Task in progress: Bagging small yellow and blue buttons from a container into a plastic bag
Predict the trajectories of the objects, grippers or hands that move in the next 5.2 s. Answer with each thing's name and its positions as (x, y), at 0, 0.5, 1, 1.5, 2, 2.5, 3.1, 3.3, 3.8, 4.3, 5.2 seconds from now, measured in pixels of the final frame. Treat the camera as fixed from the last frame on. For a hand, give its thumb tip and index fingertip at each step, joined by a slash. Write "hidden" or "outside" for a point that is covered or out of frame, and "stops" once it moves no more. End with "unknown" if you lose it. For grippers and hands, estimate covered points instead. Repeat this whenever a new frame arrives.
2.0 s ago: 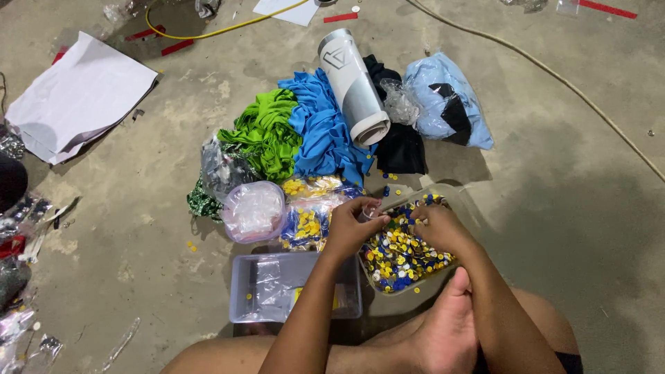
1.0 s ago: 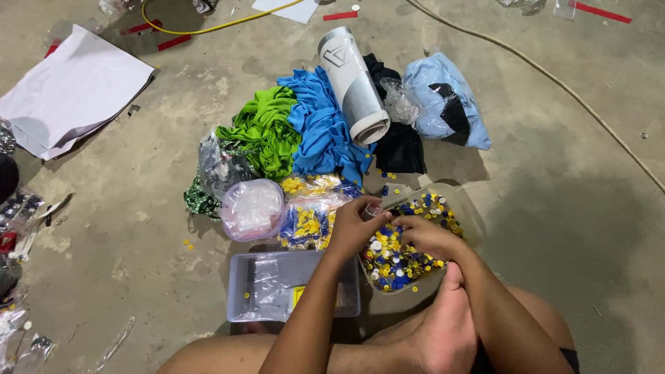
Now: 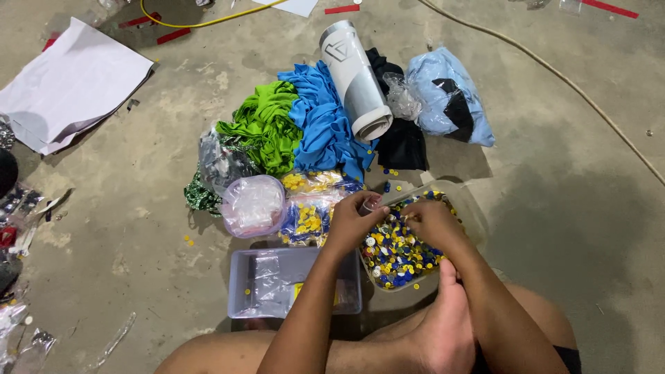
small clear plastic bag: (371, 205) (371, 206) (370, 205) (374, 209) (372, 208) (389, 222) (386, 219) (384, 215) (369, 201) (382, 215) (369, 206)
left hand: (389, 210)/(380, 199) (389, 213)/(382, 201) (388, 211)/(381, 200) (391, 214)/(385, 202) (387, 216)/(382, 201) (404, 238)/(402, 215) (402, 237)/(399, 213) (399, 230)/(394, 207) (386, 206)/(375, 189) (400, 231)/(392, 212) (388, 211)/(378, 195)
right hand: (411, 218)/(401, 213) (397, 227)/(396, 219) (399, 225)/(396, 219) (386, 227)/(382, 224) (400, 220)/(393, 215) (410, 217)/(408, 211) (406, 218)/(403, 208) (408, 216)/(405, 208) (394, 240)/(391, 233) (401, 205)/(401, 200) (410, 227)/(409, 227)

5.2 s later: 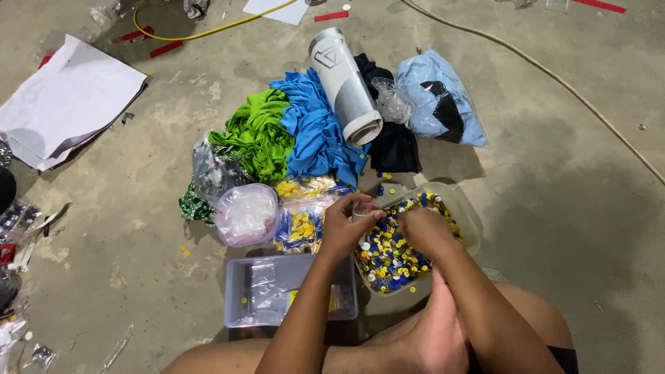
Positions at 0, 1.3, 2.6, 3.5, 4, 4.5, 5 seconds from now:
small clear plastic bag: (362, 210) (362, 208) (361, 209) (363, 212) (362, 211) (376, 221) (379, 224)
left hand: (380, 214)/(370, 198) (381, 212)/(371, 198) (380, 213)/(371, 200) (382, 213)/(374, 201) (381, 213)/(373, 202) (393, 237)/(387, 216) (395, 235)/(394, 215)
right hand: (406, 228)/(404, 229) (388, 243)/(383, 242) (390, 229)/(391, 207) (386, 244)/(383, 237) (393, 226)/(390, 223) (404, 213)/(402, 206) (396, 218)/(388, 210)

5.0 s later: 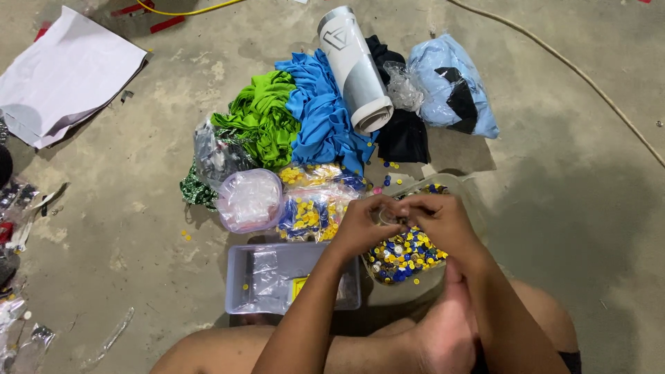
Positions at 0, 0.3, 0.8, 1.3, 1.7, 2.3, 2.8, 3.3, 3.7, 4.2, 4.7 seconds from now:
small clear plastic bag: (387, 216) (367, 201) (368, 201) (373, 206) (374, 207) (381, 212) (364, 203) stops
left hand: (403, 228)/(403, 208) (390, 208)/(378, 189) (389, 206)/(378, 189) (392, 216)/(384, 197) (393, 217)/(387, 199) (400, 226)/(395, 203) (387, 210)/(375, 189) (385, 209)/(374, 188) (385, 210)/(375, 189) (388, 215)/(380, 194) (388, 216)/(381, 196)
right hand: (404, 210)/(396, 202) (410, 227)/(405, 216) (388, 234)/(386, 225) (410, 219)/(408, 213) (416, 214)/(412, 209) (405, 199)/(406, 192) (384, 226)/(384, 216) (375, 230)/(378, 224) (384, 222)/(382, 218) (401, 218)/(399, 211) (404, 226)/(402, 221)

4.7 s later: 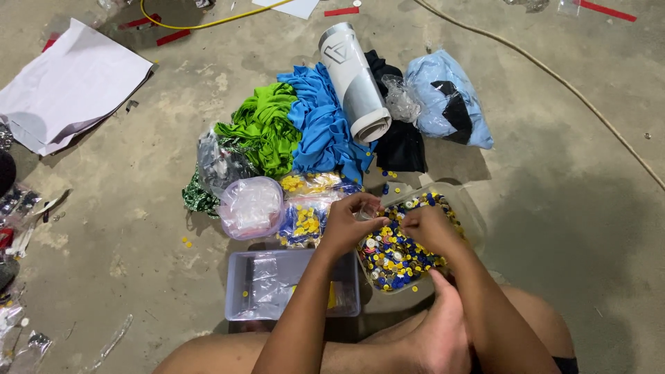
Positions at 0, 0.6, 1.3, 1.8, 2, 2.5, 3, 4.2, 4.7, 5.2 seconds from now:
small clear plastic bag: (367, 212) (367, 212) (367, 213) (379, 220) (381, 220) (377, 216) (383, 220) (368, 209) stops
left hand: (387, 222)/(380, 202) (386, 220)/(380, 201) (387, 223)/(380, 204) (394, 234)/(394, 211) (398, 233)/(398, 211) (398, 235)/(394, 203) (404, 234)/(398, 212) (389, 214)/(381, 200) (387, 216)/(376, 197) (388, 218)/(376, 197)
right hand: (403, 233)/(401, 228) (380, 231)/(395, 237) (397, 215)/(391, 211) (391, 218)/(386, 207) (400, 215)/(395, 208) (398, 230)/(378, 227) (400, 221)/(392, 222) (410, 233)/(406, 226) (401, 227)/(398, 223) (403, 225)/(405, 218)

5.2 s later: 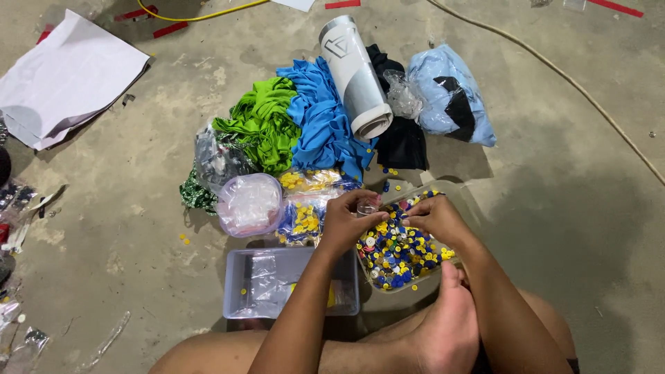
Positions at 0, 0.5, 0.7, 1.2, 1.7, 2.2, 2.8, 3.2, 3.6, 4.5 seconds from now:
small clear plastic bag: (367, 207) (368, 210) (370, 212) (380, 222) (360, 203) (360, 204) (363, 205) (384, 223) (384, 220) (358, 202)
left hand: (389, 216)/(377, 195) (389, 218)/(379, 197) (391, 221)/(380, 198) (405, 240)/(396, 207) (383, 211)/(364, 183) (384, 210)/(368, 184) (388, 217)/(372, 186) (406, 240)/(399, 202) (405, 239)/(398, 200) (382, 208)/(366, 179)
right hand: (404, 223)/(405, 216) (410, 218)/(406, 213) (415, 215)/(412, 207) (392, 216)/(388, 205) (387, 226)/(386, 220) (379, 228)/(380, 221) (395, 212)/(391, 208) (400, 215)/(395, 207) (414, 213)/(403, 204) (392, 240)/(381, 223)

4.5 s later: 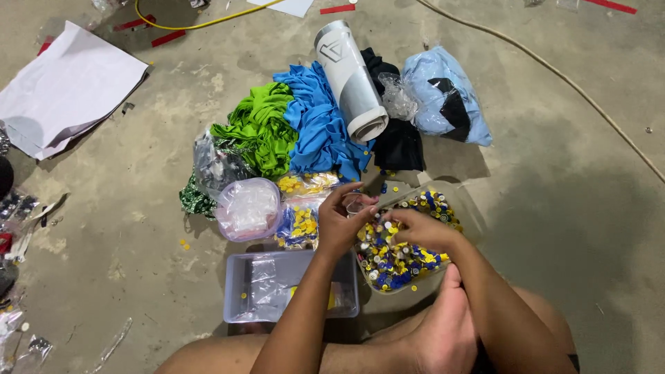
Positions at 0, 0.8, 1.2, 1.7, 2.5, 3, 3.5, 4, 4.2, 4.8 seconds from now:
small clear plastic bag: (354, 205) (356, 207) (354, 204) (355, 205) (377, 220) (382, 228) (386, 231) (385, 231) (382, 229) (353, 203)
left hand: (378, 210)/(361, 182) (380, 212)/(364, 182) (379, 210)/(363, 183) (379, 211)/(363, 183) (396, 240)/(387, 201) (404, 241)/(401, 208) (407, 242)/(404, 211) (404, 236)/(405, 211) (401, 241)/(399, 207) (375, 210)/(355, 178)
right hand: (389, 241)/(378, 225) (392, 251)/(385, 242) (386, 265)/(384, 247) (392, 248)/(390, 241) (404, 221)/(399, 218) (395, 230)/(386, 224) (401, 240)/(392, 228) (398, 233)/(384, 232) (402, 228)/(385, 226) (381, 261)/(362, 233)

